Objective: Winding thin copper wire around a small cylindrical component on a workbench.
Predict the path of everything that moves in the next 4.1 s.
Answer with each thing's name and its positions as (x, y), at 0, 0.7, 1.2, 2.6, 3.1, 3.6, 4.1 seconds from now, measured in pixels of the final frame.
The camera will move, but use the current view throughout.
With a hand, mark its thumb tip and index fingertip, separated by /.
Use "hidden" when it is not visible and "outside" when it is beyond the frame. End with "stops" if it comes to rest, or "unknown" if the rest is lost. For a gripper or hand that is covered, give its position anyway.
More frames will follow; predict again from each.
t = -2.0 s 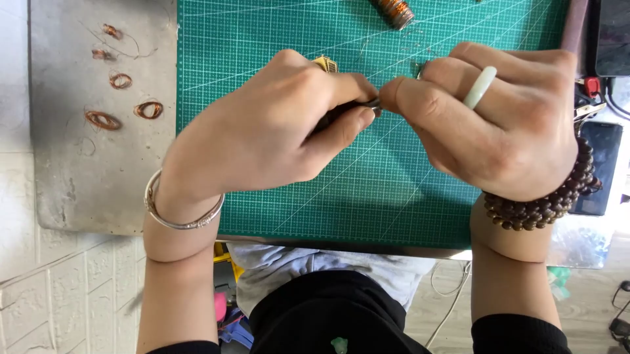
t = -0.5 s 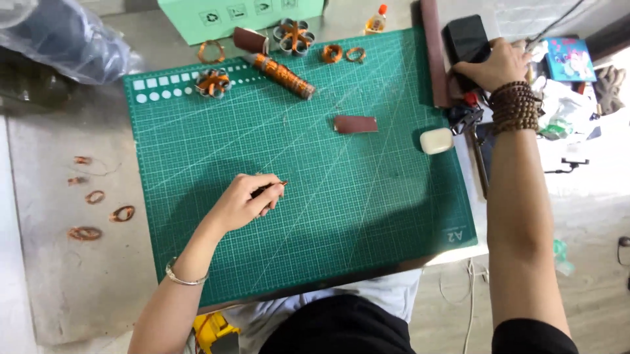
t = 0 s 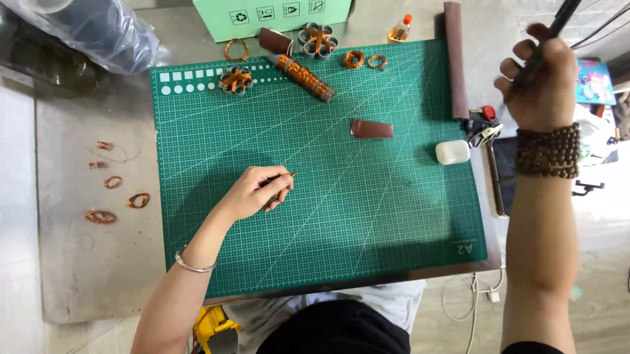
black smartphone with charging cable: (543, 47) (355, 140) (360, 142) (346, 154) (359, 143) (362, 141) (365, 146)
right hand: (550, 42)/(531, 31) (356, 172)/(361, 135) (354, 183)/(365, 137) (339, 191)/(349, 150) (348, 195)/(364, 138) (362, 178)/(371, 134) (354, 184)/(371, 138)

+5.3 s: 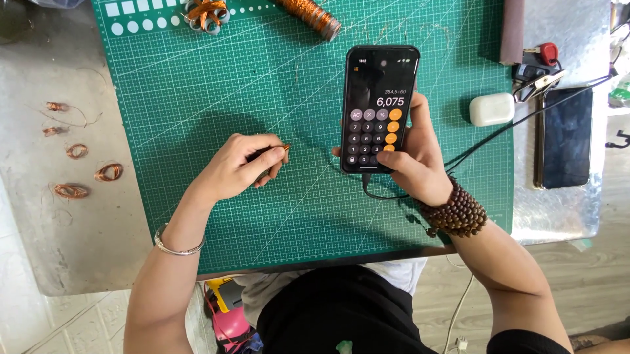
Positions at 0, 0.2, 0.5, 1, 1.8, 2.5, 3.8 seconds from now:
black smartphone with charging cable: (379, 109) (381, 109) (388, 114) (390, 110) (393, 110) (391, 108) (402, 126)
right hand: (378, 153)/(389, 101) (383, 153)/(392, 104) (378, 149)/(392, 97) (390, 138)/(394, 100) (400, 138)/(397, 104) (397, 128)/(398, 105) (408, 114)/(389, 108)

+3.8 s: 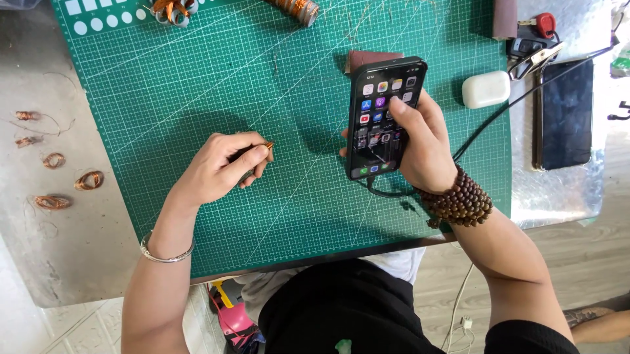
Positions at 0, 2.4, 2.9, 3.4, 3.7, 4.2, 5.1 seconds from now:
black smartphone with charging cable: (384, 118) hidden outside outside stops
dark-handled tool with copper coil tip: (247, 154) (248, 171) (223, 197) (220, 217) (217, 226) (230, 206) (231, 242)
left hand: (267, 151)/(270, 168) (268, 154)/(271, 174) (237, 170)/(256, 183) (236, 192)/(266, 203) (224, 193)/(260, 203) (223, 156)/(267, 193) (211, 203)/(252, 236)

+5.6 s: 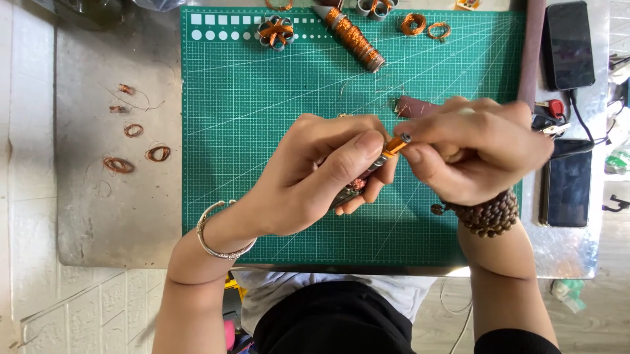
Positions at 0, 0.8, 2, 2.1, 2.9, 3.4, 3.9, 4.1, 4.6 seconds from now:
dark-handled tool with copper coil tip: (364, 174) (347, 110) (301, 107) (306, 116) (328, 140) (314, 124) (327, 141) (325, 142) (324, 160)
thin copper wire strand: hidden (401, 115) (374, 94) (374, 111) (378, 107) (375, 103) (363, 125) (365, 133) (362, 122)
left hand: (375, 142)/(383, 185) (366, 109)/(366, 133) (330, 96)/(325, 129) (335, 105)/(326, 137) (360, 136)/(343, 162) (338, 117)/(342, 142) (356, 139)/(344, 163) (356, 141)/(336, 165) (356, 161)/(346, 175)
right hand: (411, 152)/(407, 145) (427, 130)/(425, 134) (425, 87)/(425, 58) (418, 109)/(416, 35) (401, 83)/(397, 92) (388, 83)/(383, 87) (369, 125)/(364, 115) (373, 126)/(374, 128) (375, 102)/(374, 109)

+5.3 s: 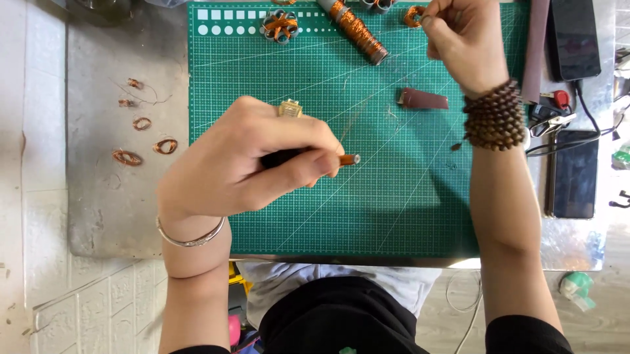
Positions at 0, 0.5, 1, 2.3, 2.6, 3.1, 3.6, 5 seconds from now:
dark-handled tool with copper coil tip: (303, 157) (328, 167) (306, 144) (305, 134) (319, 141) (322, 110) (297, 99) (339, 148)
thin copper wire strand: (374, 87) (392, 138) hidden hidden hidden (380, 109) (363, 97) hidden
left hand: (329, 158)/(335, 173) (359, 173)/(342, 187) (336, 144)/(314, 163) (339, 132)/(334, 145) (350, 141)/(337, 153) (354, 112)/(346, 126) (326, 95)/(336, 119) (370, 147)/(367, 140)
right hand: (427, 20)/(423, 24) (384, 162)/(358, 116) (435, 124)/(422, 145) (381, 116)/(366, 100) (361, 141)/(352, 93) (407, 111)/(409, 125) (384, 100)/(382, 101) (374, 136)/(362, 120)

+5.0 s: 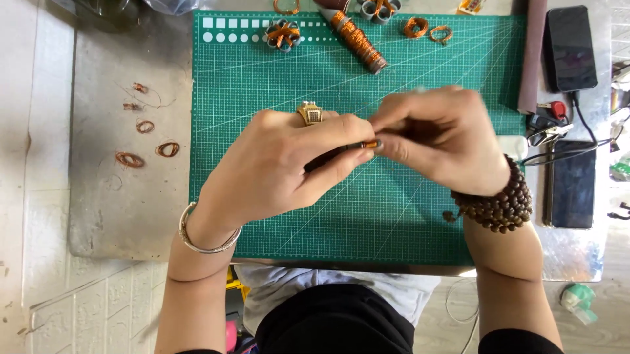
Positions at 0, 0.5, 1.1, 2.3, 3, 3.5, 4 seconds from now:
dark-handled tool with copper coil tip: (337, 154) (323, 127) (306, 114) (354, 134) (282, 134) (137, 142) (194, 128)
thin copper wire strand: hidden (371, 126) (375, 100) hidden (360, 81) (270, 73) (281, 93)
left hand: (367, 155)/(364, 147) (358, 123)/(358, 121) (335, 106)/(338, 99) (376, 135)/(378, 119) (311, 132)/(308, 109) (127, 124)/(114, 110) (227, 119)/(226, 85)
right hand: (371, 143)/(360, 128) (384, 134)/(387, 137) (398, 100)/(405, 115) (389, 102)/(399, 111) (403, 58)/(407, 67) (421, 38)/(420, 49) (416, 79)/(412, 22)

